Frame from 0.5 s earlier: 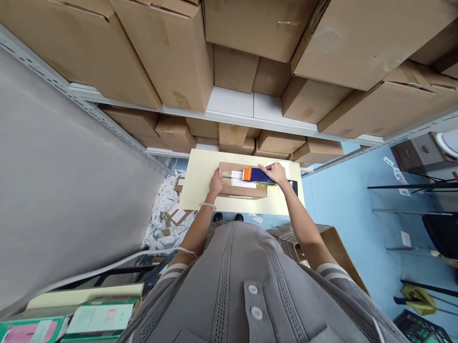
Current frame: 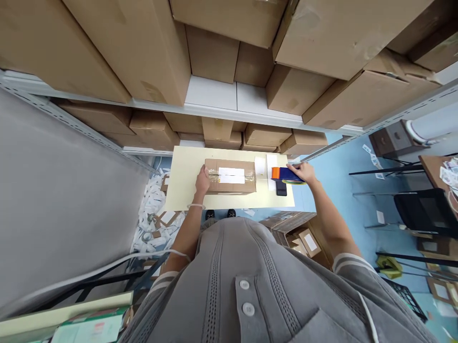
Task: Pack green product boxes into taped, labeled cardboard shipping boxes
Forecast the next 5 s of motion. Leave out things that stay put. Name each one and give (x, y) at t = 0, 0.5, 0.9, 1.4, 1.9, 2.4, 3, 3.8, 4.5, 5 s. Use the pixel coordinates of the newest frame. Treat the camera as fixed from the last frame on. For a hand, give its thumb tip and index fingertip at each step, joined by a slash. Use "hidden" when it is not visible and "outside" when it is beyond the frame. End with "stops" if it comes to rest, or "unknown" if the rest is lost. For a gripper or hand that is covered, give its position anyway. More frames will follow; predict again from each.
orange and blue tape dispenser: (286, 174) (275, 175) (264, 174) (267, 184) (270, 189) (259, 116) (237, 95) stops
left hand: (209, 168)/(207, 166) (208, 168)/(206, 166) (207, 168)/(206, 167) (206, 167)/(207, 168) (204, 168)/(206, 168) (205, 168)/(206, 167) (205, 168)/(205, 166) (205, 168)/(206, 168) (217, 174)/(205, 166) (209, 167)/(203, 166)
right hand: (285, 164)/(291, 174) (272, 168)/(281, 173) (258, 167)/(266, 168) (264, 173)/(269, 177) (276, 179)/(278, 187) (263, 120)/(265, 123) (239, 96)/(244, 90) (250, 173)/(249, 175) (243, 173)/(249, 175) (247, 170)/(251, 173)

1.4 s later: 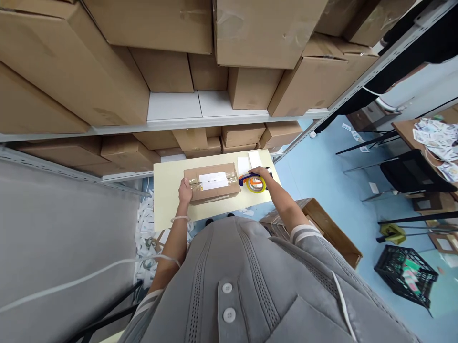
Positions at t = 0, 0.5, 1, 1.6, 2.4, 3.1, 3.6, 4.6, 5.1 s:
orange and blue tape dispenser: (253, 181) (257, 186) (221, 118) (198, 102) stops
left hand: (187, 178)/(189, 179) (185, 180)/(188, 179) (186, 180)/(188, 178) (186, 179)/(187, 178) (187, 180)/(188, 179) (200, 183)/(187, 178) (190, 178)/(185, 178) unknown
right hand: (247, 172)/(253, 174) (260, 174)/(264, 182) (225, 121)/(230, 124) (199, 103)/(205, 97) (232, 174)/(233, 177) (226, 176)/(233, 177) (229, 172)/(235, 174) (230, 169)/(232, 174) (235, 183)/(235, 187)

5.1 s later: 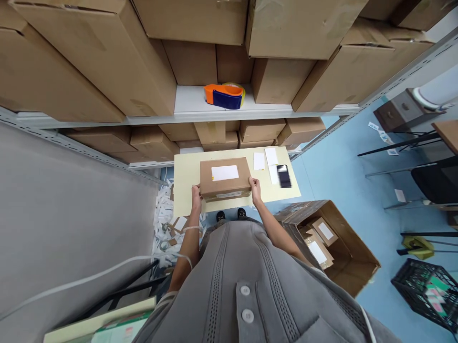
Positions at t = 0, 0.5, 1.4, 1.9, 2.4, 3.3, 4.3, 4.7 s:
small taped cardboard shipping box: (225, 177) (225, 182) (230, 168) (226, 182) (224, 178) (224, 180) (223, 176) (220, 180)
left hand: (194, 185)/(203, 186) (205, 186)/(206, 186) (184, 167)/(199, 171) (199, 177)/(204, 178) (193, 177)/(204, 177) (187, 175)/(199, 178) (195, 176)/(198, 178) (199, 178)/(197, 178)
right hand: (252, 178)/(251, 182) (251, 179)/(247, 184) (265, 170)/(256, 175) (251, 179)/(250, 182) (249, 173)/(247, 175) (257, 168)/(250, 175) (251, 170)/(250, 175) (244, 178)/(244, 180)

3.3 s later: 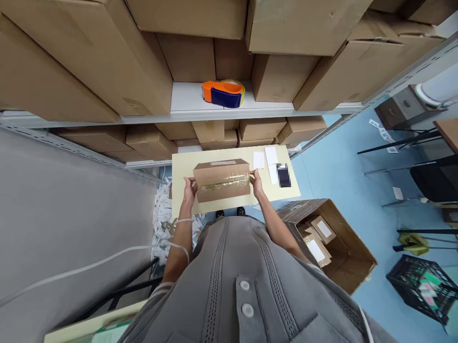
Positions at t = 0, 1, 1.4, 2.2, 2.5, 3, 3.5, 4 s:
white adhesive shipping label: (258, 160) (258, 160) (258, 160) (258, 160) (258, 159) (258, 161) (261, 160) (263, 188)
left hand: (185, 176)/(197, 178) (193, 177)/(196, 179) (198, 178)/(195, 178) (199, 184)/(196, 183) (198, 184)/(195, 184) (251, 165)/(248, 158) (261, 174)/(260, 175) (263, 177)/(261, 176)
right hand: (256, 169)/(249, 175) (251, 171)/(250, 176) (243, 178)/(244, 180) (254, 170)/(256, 162) (255, 169)/(255, 162) (255, 173)/(253, 168) (267, 166)/(265, 169) (270, 178)/(263, 179)

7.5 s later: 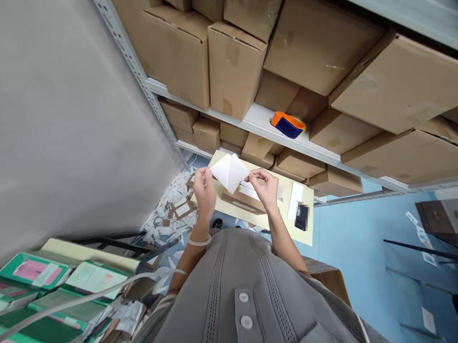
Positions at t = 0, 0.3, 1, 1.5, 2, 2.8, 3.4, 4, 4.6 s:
white adhesive shipping label: (223, 171) (174, 174) (105, 212) (129, 180) (243, 160) (269, 177) (251, 189) stops
label backing paper: (238, 171) (215, 160) (144, 173) hidden hidden hidden hidden hidden hidden
left hand: (208, 171)/(211, 173) (150, 188)/(157, 189) (70, 239)/(86, 231) (121, 193)/(125, 187) (247, 174)/(240, 165) (254, 177)/(251, 179) (238, 189)/(237, 191) stops
right hand: (250, 175)/(248, 178) (237, 161)/(235, 164) (151, 167)/(143, 166) (148, 175)/(142, 171) (252, 161)/(251, 162) (285, 178)/(284, 181) (265, 188)/(264, 191) (262, 189)/(261, 191) (264, 189)/(267, 190)

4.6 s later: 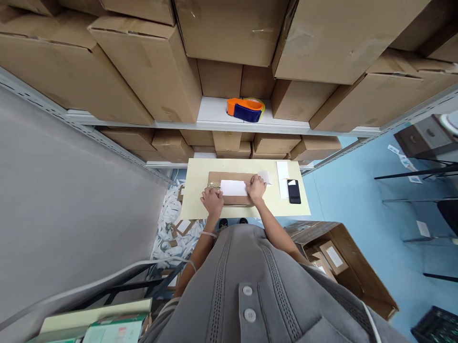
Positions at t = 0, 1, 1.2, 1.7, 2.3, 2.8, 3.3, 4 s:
small taped cardboard shipping box: (233, 189) (233, 189) (233, 189) (232, 189) (230, 188) (274, 220) (355, 283) (357, 298)
white adhesive shipping label: (233, 188) (233, 188) (233, 188) (234, 188) (232, 188) (274, 216) (356, 276) (357, 298)
left hand: (220, 193)/(219, 195) (223, 179)/(217, 179) (223, 179)/(217, 180) (209, 190)/(205, 190) (208, 191)/(208, 190) (247, 217)/(244, 214) (327, 279)/(319, 270) (314, 282)/(312, 271)
right hand: (248, 181)/(251, 181) (248, 193)/(252, 194) (249, 194)/(251, 195) (254, 197)/(255, 200) (256, 199)/(252, 199) (311, 240)/(300, 236) (412, 316)/(401, 304) (368, 302)/(364, 295)

